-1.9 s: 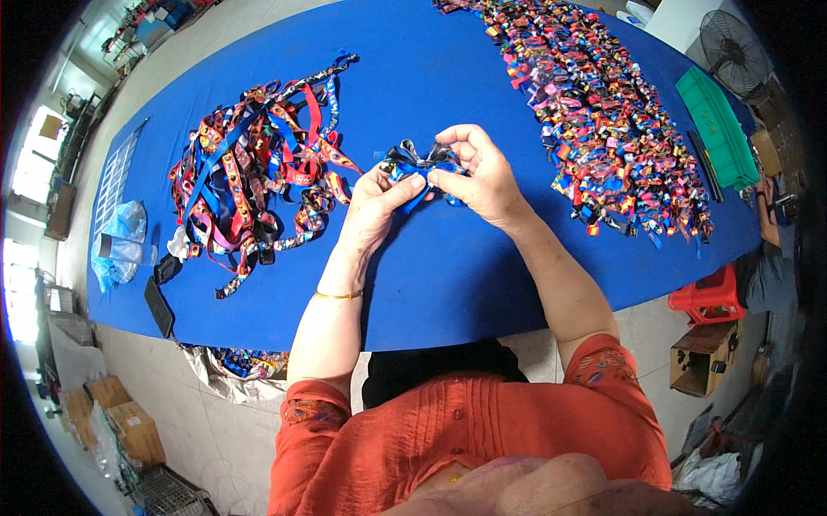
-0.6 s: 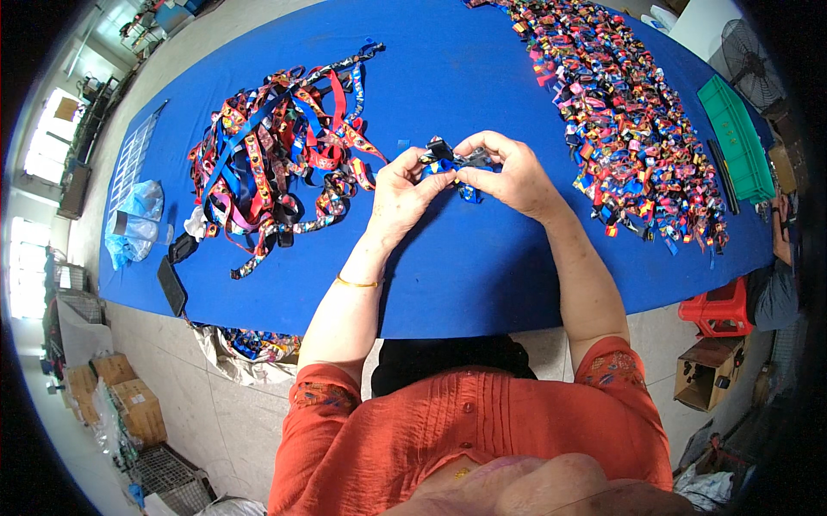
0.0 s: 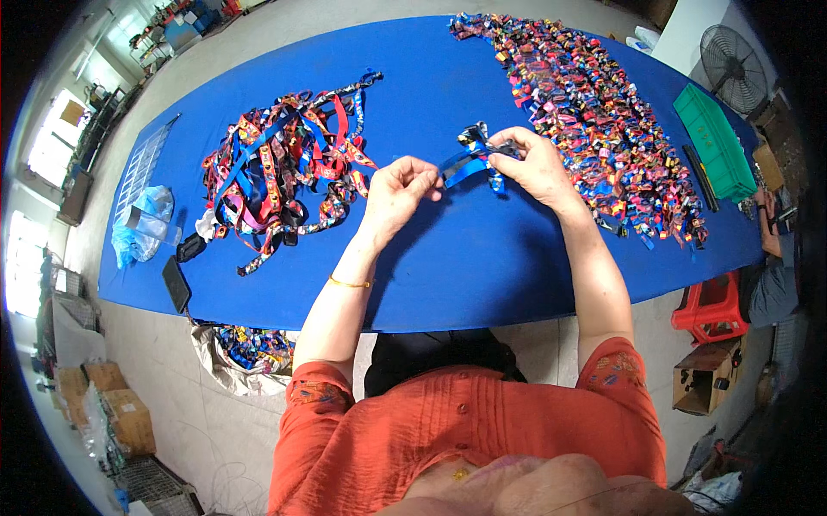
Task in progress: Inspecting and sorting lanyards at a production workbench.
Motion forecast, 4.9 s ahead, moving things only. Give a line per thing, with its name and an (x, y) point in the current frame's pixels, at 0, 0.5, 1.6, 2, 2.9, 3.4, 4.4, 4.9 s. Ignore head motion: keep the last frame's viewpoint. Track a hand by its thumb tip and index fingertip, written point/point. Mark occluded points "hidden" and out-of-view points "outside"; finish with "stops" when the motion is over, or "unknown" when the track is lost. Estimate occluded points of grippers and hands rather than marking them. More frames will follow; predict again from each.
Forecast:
bundle of blue and black patterned lanyards: (481, 156) (481, 223) (475, 210) (474, 212) (471, 238) (480, 138) (452, 51) (465, 44)
left hand: (434, 173)/(436, 176) (425, 266)/(426, 260) (445, 276)/(435, 244) (423, 291)/(428, 254) (389, 327)/(384, 291) (420, 202)/(420, 179) (444, 120)/(427, 100) (443, 121)/(426, 103)
right hand: (491, 163)/(491, 146) (498, 224)/(492, 206) (487, 211)/(486, 198) (488, 215)/(487, 201) (491, 255)/(490, 232) (505, 153)/(506, 137) (463, 55)/(460, 47) (475, 45)/(472, 37)

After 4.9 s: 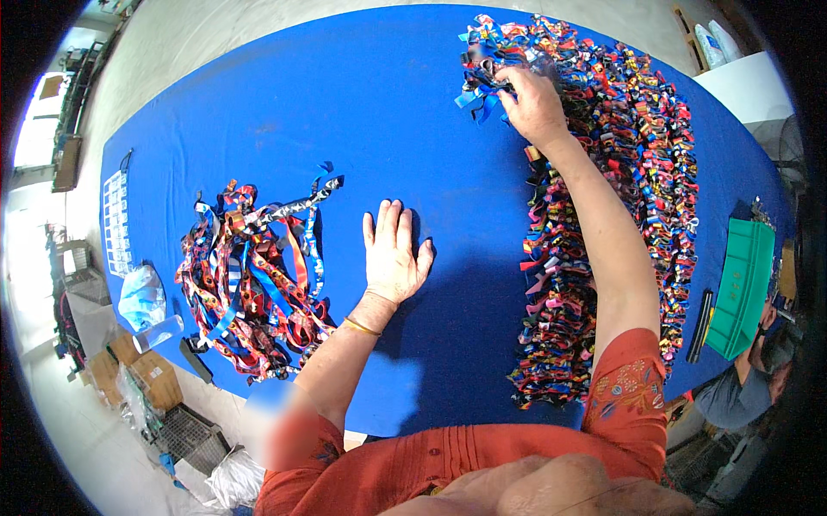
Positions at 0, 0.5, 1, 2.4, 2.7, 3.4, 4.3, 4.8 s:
right hand: (501, 92)/(500, 77) (505, 82)/(509, 68) (511, 88)/(519, 66) (502, 97)/(501, 92) (499, 95)/(503, 96) (514, 111)/(513, 110) (494, 119)/(491, 114) (493, 115)/(484, 94)

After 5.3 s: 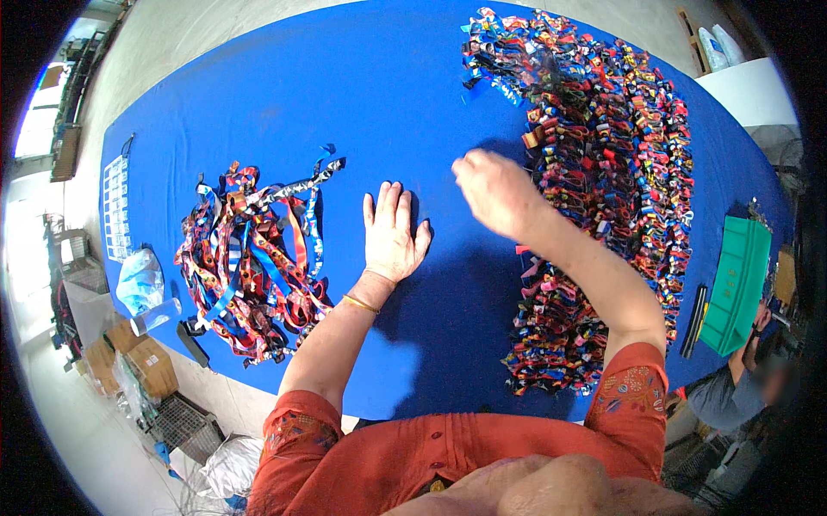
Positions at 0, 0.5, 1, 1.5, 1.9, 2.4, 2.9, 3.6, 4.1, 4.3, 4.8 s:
left hand: (424, 225)/(406, 191) (433, 214)/(414, 182) (431, 354)/(426, 321) (369, 413)/(384, 395) (365, 406)/(382, 395) (368, 393)/(385, 385) (369, 375)/(391, 379) (371, 371)/(393, 376) (374, 373)/(378, 367) unknown
right hand: (464, 182)/(466, 178) (447, 401)/(440, 390) (460, 425)/(441, 407) (468, 420)/(441, 417) (464, 424)/(442, 419) (469, 413)/(445, 410) (487, 390)/(459, 387) (489, 391)/(460, 389) (480, 397)/(455, 392) (444, 397)/(422, 389) (386, 373)/(377, 365)

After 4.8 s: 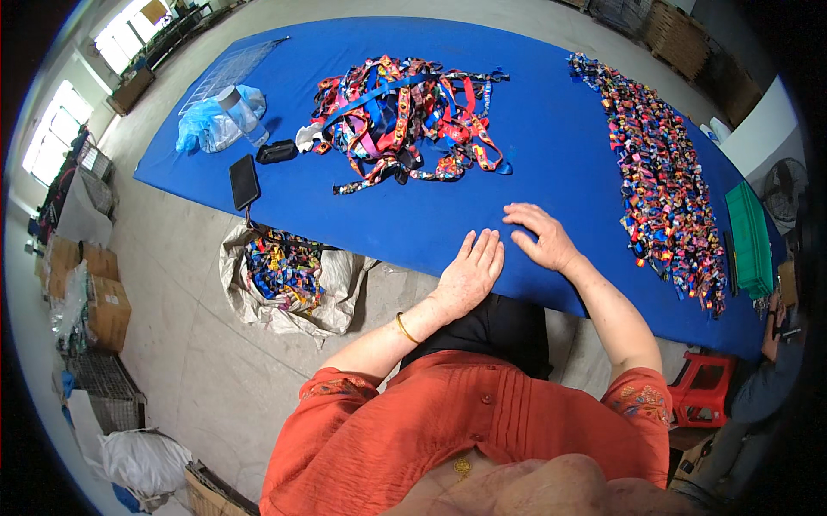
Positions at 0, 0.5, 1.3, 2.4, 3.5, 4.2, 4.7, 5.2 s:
red lanyard strap with cartoon print: hidden hidden hidden hidden hidden (449, 122) (475, 177) (519, 246)
left hand: (490, 270)/(497, 243) (489, 270)/(498, 243) (475, 268)/(490, 240) (465, 284)/(486, 243) (475, 218)/(473, 181) (443, 151)/(447, 140) (506, 224)/(509, 212) (485, 244)/(477, 240)
right hand: (515, 236)/(510, 221) (521, 209)/(516, 201) (517, 206)/(512, 195) (504, 209)/(497, 196) (510, 202)/(505, 193) (512, 201)/(507, 190) (513, 222)/(508, 208) (572, 257)/(583, 259)

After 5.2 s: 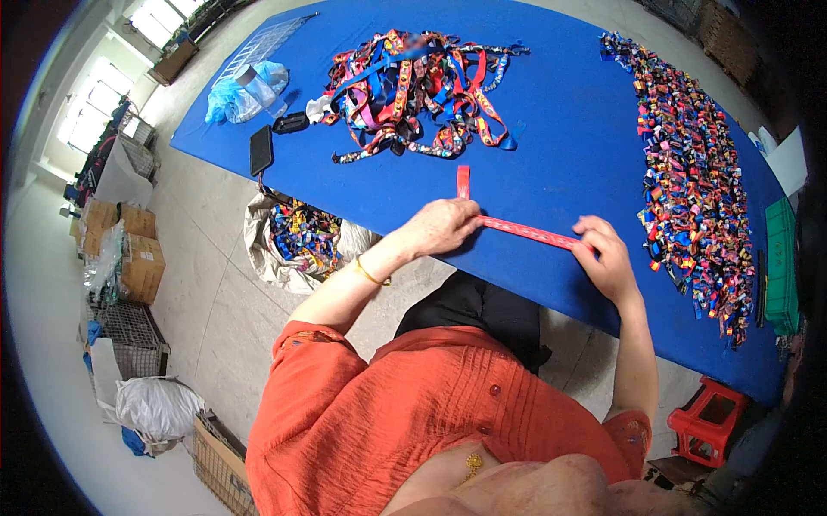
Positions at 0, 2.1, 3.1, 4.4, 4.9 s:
red lanyard strap with cartoon print: (517, 230) (529, 255) (525, 252) (529, 252) (532, 254)
left hand: (480, 224)/(473, 219) (405, 198)/(394, 202) (487, 254)/(493, 237) (482, 249)/(486, 232) (430, 223)/(428, 207)
right hand: (576, 249)/(588, 254) (641, 304)/(651, 303) (552, 268)/(555, 264) (560, 274)/(562, 272) (634, 298)/(634, 298)

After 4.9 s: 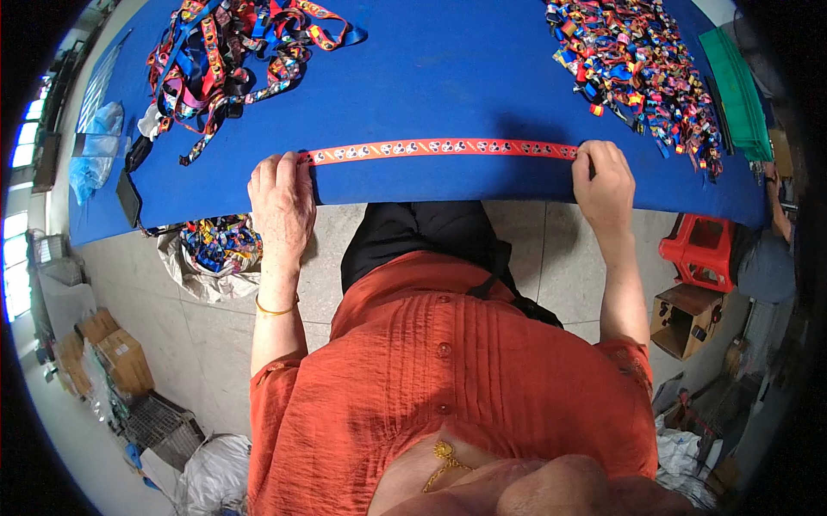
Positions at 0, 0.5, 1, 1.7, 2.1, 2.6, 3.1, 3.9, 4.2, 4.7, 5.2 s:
red lanyard strap with cartoon print: (437, 147) (438, 143) (436, 144) (422, 144) (408, 148) (373, 118) (440, 45) (444, 52) (448, 50) (445, 58) (449, 59)
left hand: (305, 168)/(295, 153) (302, 170)/(295, 148) (301, 171)/(294, 151) (299, 179)/(292, 161) (339, 164)/(335, 151) (365, 135)/(361, 119) (418, 24)/(420, 30) (431, 32)/(434, 35) (434, 38)/(439, 40) (430, 32)/(436, 38) (430, 30)/(437, 39)
right hand: (585, 154)/(586, 154) (644, 431)/(633, 437) (623, 485)/(607, 510) (696, 465)/(677, 480) (394, 153)/(402, 150) (383, 118)/(391, 112) (439, 26)/(437, 23) (441, 32)/(438, 28) (448, 25)/(447, 24) (440, 28)/(441, 25) (440, 27)/(442, 22)

